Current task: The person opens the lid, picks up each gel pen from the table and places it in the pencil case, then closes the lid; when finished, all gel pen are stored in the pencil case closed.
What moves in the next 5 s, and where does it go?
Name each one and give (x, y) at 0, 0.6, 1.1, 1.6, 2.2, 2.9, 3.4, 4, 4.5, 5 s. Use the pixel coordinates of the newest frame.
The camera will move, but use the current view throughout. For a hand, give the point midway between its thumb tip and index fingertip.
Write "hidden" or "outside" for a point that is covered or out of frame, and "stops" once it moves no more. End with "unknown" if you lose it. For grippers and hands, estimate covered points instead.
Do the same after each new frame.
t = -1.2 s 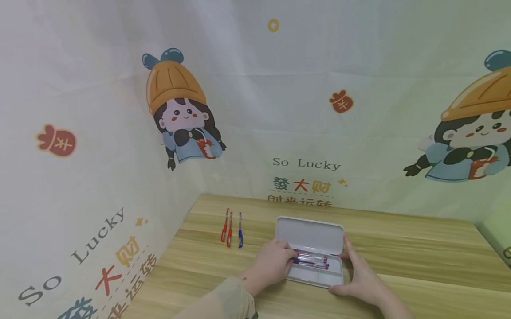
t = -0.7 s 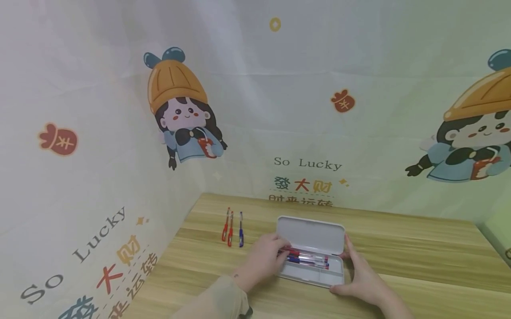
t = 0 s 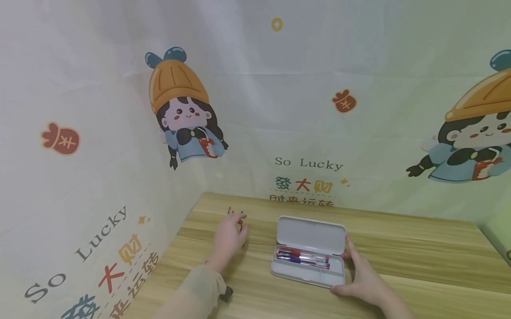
red gel pen: (229, 211) (229, 211) (227, 224) (227, 224) (231, 220) (266, 217) (293, 235) (304, 254) stops
left hand: (243, 216) (224, 217) (222, 222) (222, 226) (226, 220) (256, 219) (275, 233) (283, 247) stops

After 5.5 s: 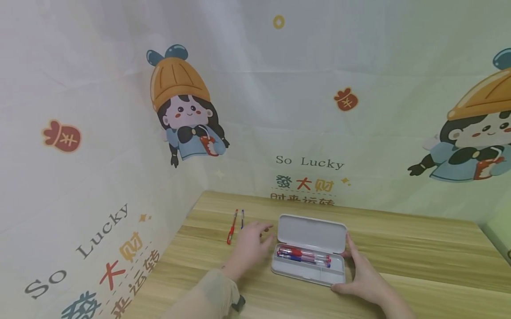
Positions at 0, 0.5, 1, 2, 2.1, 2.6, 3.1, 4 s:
red gel pen: (232, 228) (232, 228) (232, 228) (231, 224) (231, 222) (250, 216) (277, 223) (306, 253)
left hand: (267, 225) (243, 215) (229, 218) (227, 223) (227, 222) (243, 215) (265, 222) (288, 246)

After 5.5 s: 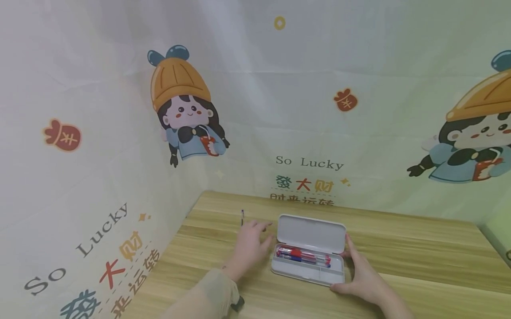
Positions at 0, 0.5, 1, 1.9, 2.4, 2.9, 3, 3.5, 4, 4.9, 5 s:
blue gel pen: (243, 218) (243, 218) (242, 226) (243, 224) (256, 218) (276, 222) (281, 225) (297, 236) (305, 247) stops
left hand: (266, 224) (246, 217) (240, 222) (238, 224) (249, 218) (268, 222) (271, 224) (280, 234) (285, 239) (286, 238) (286, 234)

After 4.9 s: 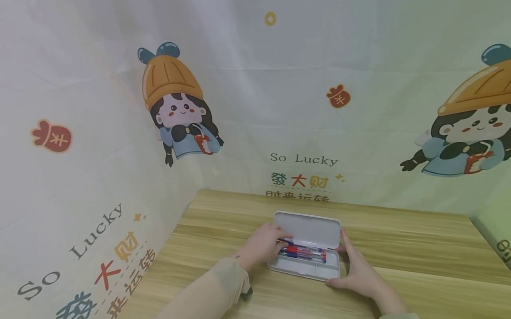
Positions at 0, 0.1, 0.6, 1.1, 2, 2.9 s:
light gray hinged pencil case: (305, 247) (305, 247) (305, 247) (304, 248) (306, 257) (306, 259)
left hand: (281, 235) (282, 231) (280, 206) (283, 207) (282, 244) (280, 255)

